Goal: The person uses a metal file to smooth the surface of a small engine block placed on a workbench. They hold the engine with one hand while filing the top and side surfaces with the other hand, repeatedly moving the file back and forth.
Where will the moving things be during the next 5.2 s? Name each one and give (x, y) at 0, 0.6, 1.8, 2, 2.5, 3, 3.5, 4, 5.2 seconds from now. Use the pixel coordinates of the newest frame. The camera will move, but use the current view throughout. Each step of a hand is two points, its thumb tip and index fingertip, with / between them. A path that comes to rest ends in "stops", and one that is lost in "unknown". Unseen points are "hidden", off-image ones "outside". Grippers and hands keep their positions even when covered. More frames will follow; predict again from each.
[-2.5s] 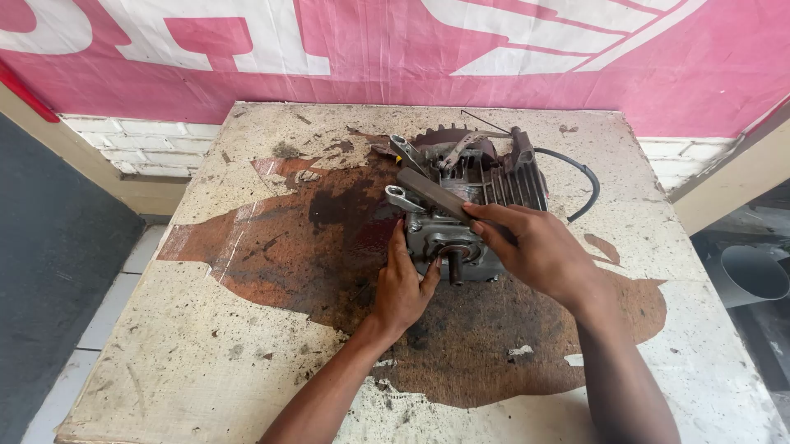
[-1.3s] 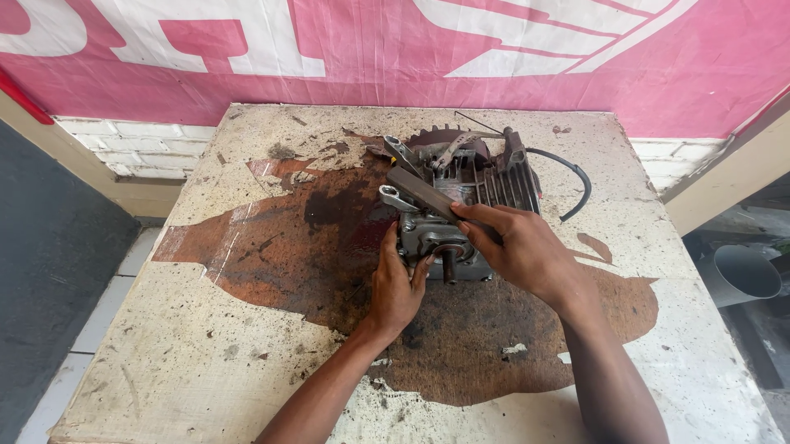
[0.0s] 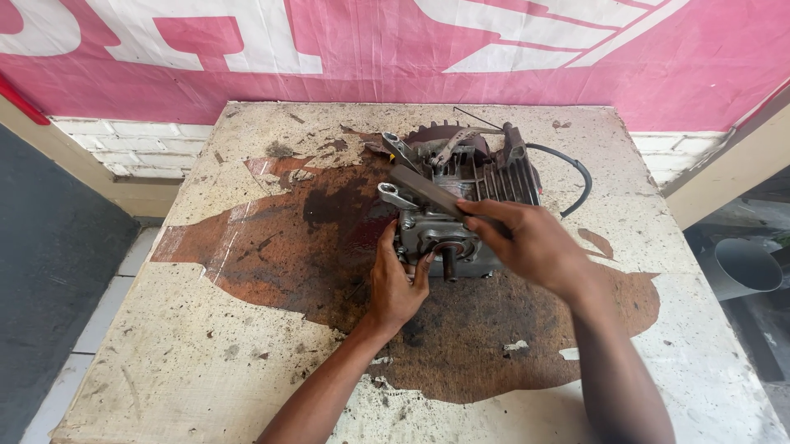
long flat brown file-like hand tool: (446, 201) (462, 201) (441, 197) (468, 201) (466, 202) (462, 203) (464, 202) (461, 202) (465, 210)
right hand: (478, 230)/(462, 219) (495, 226)/(479, 215) (472, 225)/(457, 215) (500, 228)/(483, 215) (501, 231)/(483, 219) (499, 233)/(480, 221) (495, 231)/(478, 219) (490, 244)/(469, 218) (503, 244)/(484, 222)

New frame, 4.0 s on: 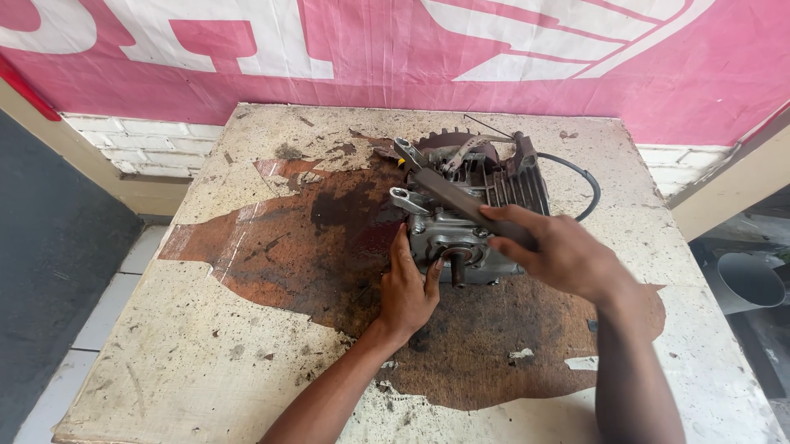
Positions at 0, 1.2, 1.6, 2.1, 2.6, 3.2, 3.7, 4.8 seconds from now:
left hand: (435, 260)/(403, 229) (442, 264)/(404, 224) (470, 286)/(402, 219) (467, 287)/(427, 219) stops
right hand: (499, 249)/(479, 223) (512, 250)/(493, 228) (503, 246)/(492, 233) (508, 237)/(501, 231) (490, 224)/(484, 226) (498, 223)/(492, 221) (483, 229)/(477, 222) (484, 233)/(474, 222)

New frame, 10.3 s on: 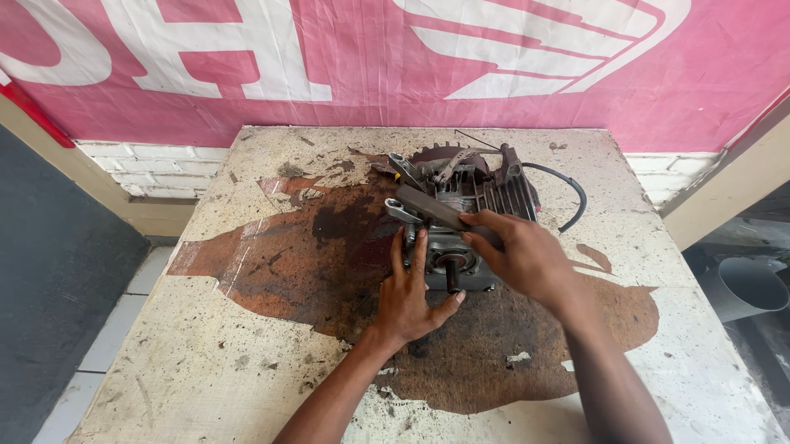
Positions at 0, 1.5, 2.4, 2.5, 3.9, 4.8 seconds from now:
long flat brown file-like hand tool: (449, 217) (459, 217) (448, 217) (470, 219) (472, 218) (459, 215)
right hand: (472, 242)/(464, 230) (483, 242)/(475, 233) (472, 243)/(462, 229) (494, 245)/(486, 231) (493, 246)/(487, 235) (479, 241)/(473, 229)

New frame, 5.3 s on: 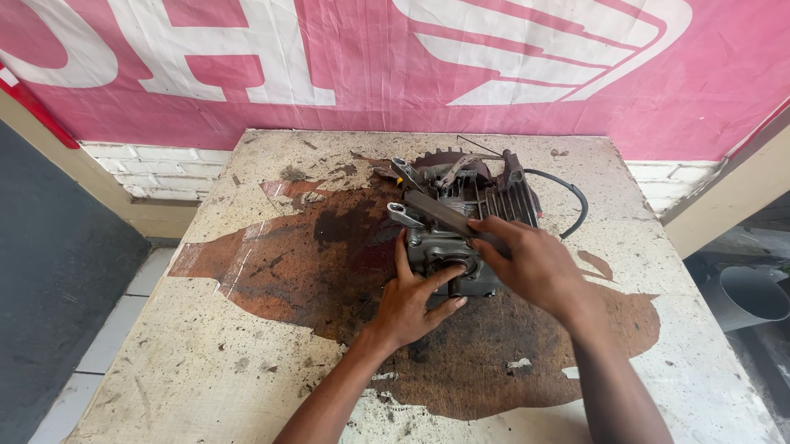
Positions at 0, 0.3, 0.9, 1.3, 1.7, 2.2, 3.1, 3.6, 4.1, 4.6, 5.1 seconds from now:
long flat brown file-like hand tool: (457, 222) (447, 221) (456, 221) (443, 220) (450, 219) (440, 217) (447, 215) (441, 219) (443, 220) (449, 221) (452, 221)
right hand: (481, 249)/(472, 239) (463, 247)/(459, 233) (477, 247)/(469, 234) (463, 247)/(456, 230) (466, 244)/(459, 230) (461, 243)/(451, 226) (462, 242)/(459, 225) (460, 239)/(453, 230) (468, 238)/(457, 231) (481, 240)/(467, 234) (483, 241)/(471, 235)

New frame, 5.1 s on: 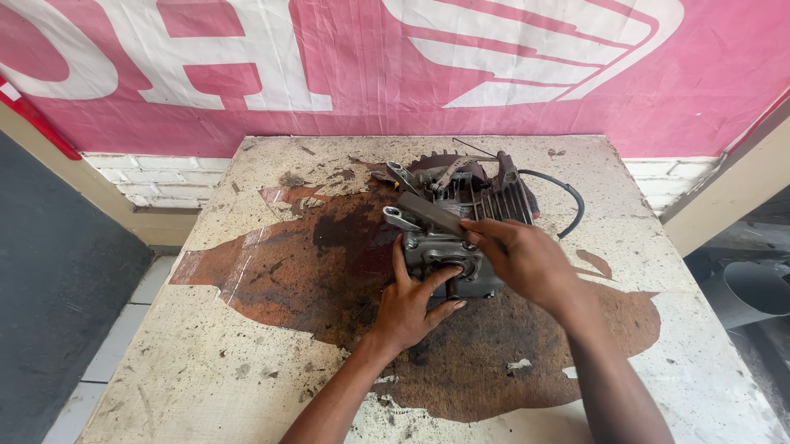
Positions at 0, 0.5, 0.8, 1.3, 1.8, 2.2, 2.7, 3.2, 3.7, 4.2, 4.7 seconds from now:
right hand: (481, 242)/(469, 236) (487, 241)/(476, 234) (463, 238)/(454, 227) (465, 243)/(461, 227) (464, 243)/(456, 231) (462, 244)/(457, 231) (462, 243)/(460, 236) (467, 242)/(464, 237) (467, 242)/(462, 236) (460, 242)/(453, 232) (456, 242)/(447, 228)

